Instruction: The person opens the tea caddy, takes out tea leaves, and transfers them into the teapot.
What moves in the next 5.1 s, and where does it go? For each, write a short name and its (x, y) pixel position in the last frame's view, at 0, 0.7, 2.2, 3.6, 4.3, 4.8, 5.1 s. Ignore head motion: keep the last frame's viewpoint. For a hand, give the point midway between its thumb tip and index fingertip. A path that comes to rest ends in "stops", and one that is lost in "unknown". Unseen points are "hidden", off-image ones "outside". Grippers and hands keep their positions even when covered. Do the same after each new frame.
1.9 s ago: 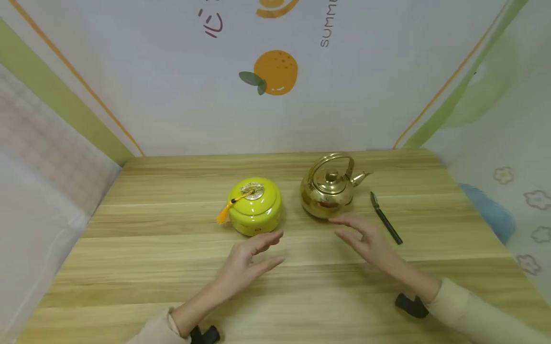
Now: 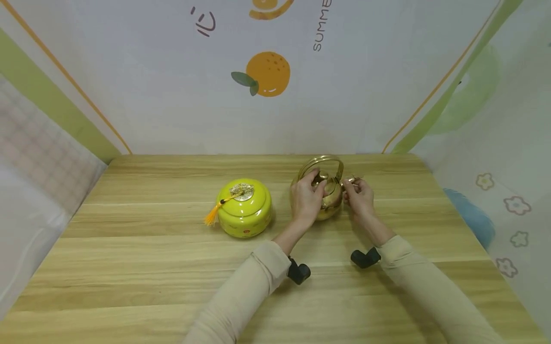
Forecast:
gold teapot lid: (322, 183) (325, 182) (313, 238) (309, 250) stops
left hand: (319, 174) (321, 173) (310, 233) (309, 246) (307, 245) (279, 228) (244, 203)
right hand: (343, 182) (343, 182) (343, 182) (343, 182) (343, 181) (360, 186) (320, 190)

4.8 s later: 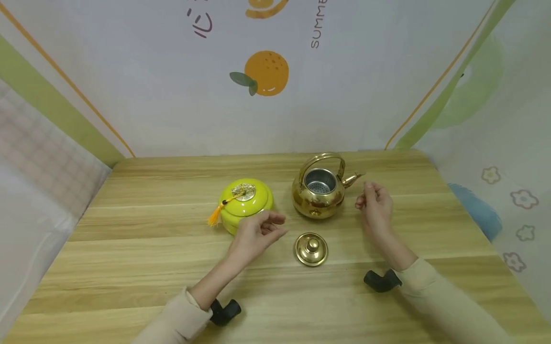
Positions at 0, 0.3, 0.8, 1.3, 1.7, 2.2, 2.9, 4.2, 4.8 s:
yellow tea caddy lid with tassel: (245, 197) (245, 197) (245, 197) (245, 198) (246, 197) (246, 197) (246, 198) (243, 188) (197, 212)
left hand: (281, 227) (245, 203) (230, 190) (237, 190) (240, 190) (240, 189) (241, 190) (231, 179) (186, 203)
right hand: (362, 183) (322, 188) (272, 199) (262, 201) stops

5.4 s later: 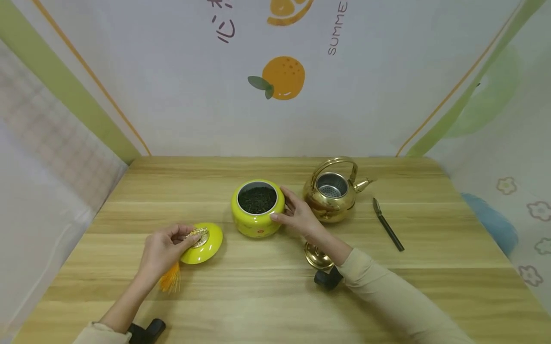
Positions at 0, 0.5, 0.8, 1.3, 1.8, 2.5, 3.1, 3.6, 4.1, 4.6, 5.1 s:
dark tea scoop: (387, 225) (387, 225) (387, 225) (387, 225) (387, 225) (387, 225) (387, 225) (382, 224) (384, 223) (390, 217) (406, 195)
left hand: (192, 235) (192, 245) (193, 245) (194, 244) (200, 224) (223, 203) (234, 201) stops

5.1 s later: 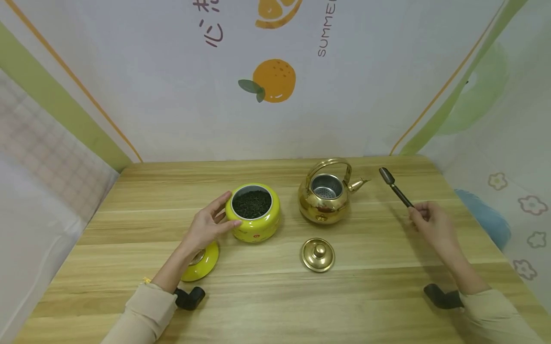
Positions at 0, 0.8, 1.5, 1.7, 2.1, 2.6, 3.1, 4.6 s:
dark tea scoop: (400, 194) (363, 176) (306, 200) (297, 205) (281, 205) (270, 201) (266, 201) (264, 201)
right hand: (409, 210) (374, 194) (322, 203) (312, 205) (294, 203) (277, 197) (272, 196) (263, 200)

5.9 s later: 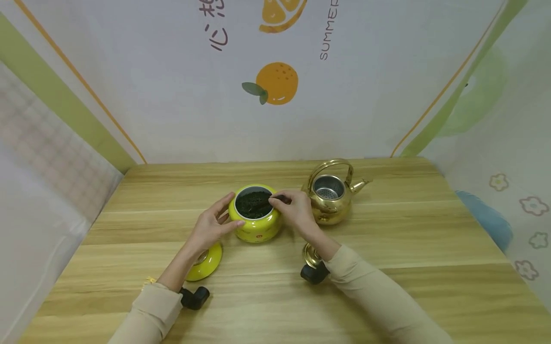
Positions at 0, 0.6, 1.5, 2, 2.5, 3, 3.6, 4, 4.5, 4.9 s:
dark tea scoop: (266, 201) (272, 201) (316, 193) (364, 189) (363, 188) (357, 187) (353, 183) (351, 184) (356, 184) (357, 186)
right hand: (265, 200) (277, 198) (330, 192) (377, 190) (372, 188) (365, 185) (357, 180) (353, 177) (362, 179) (367, 182)

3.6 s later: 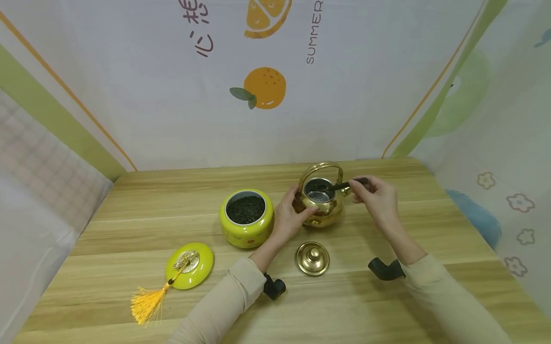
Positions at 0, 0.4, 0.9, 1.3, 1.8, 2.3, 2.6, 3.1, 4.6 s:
dark tea scoop: (343, 185) (341, 186) (345, 186) (346, 188) (301, 193) (272, 201) (267, 206) (261, 206) (260, 204)
left hand: (306, 195) (306, 196) (305, 195) (301, 199) (271, 223) (222, 215) (227, 216) stops
right hand: (346, 182) (343, 179) (351, 180) (355, 183) (313, 189) (275, 196) (268, 199) (259, 207) (260, 205)

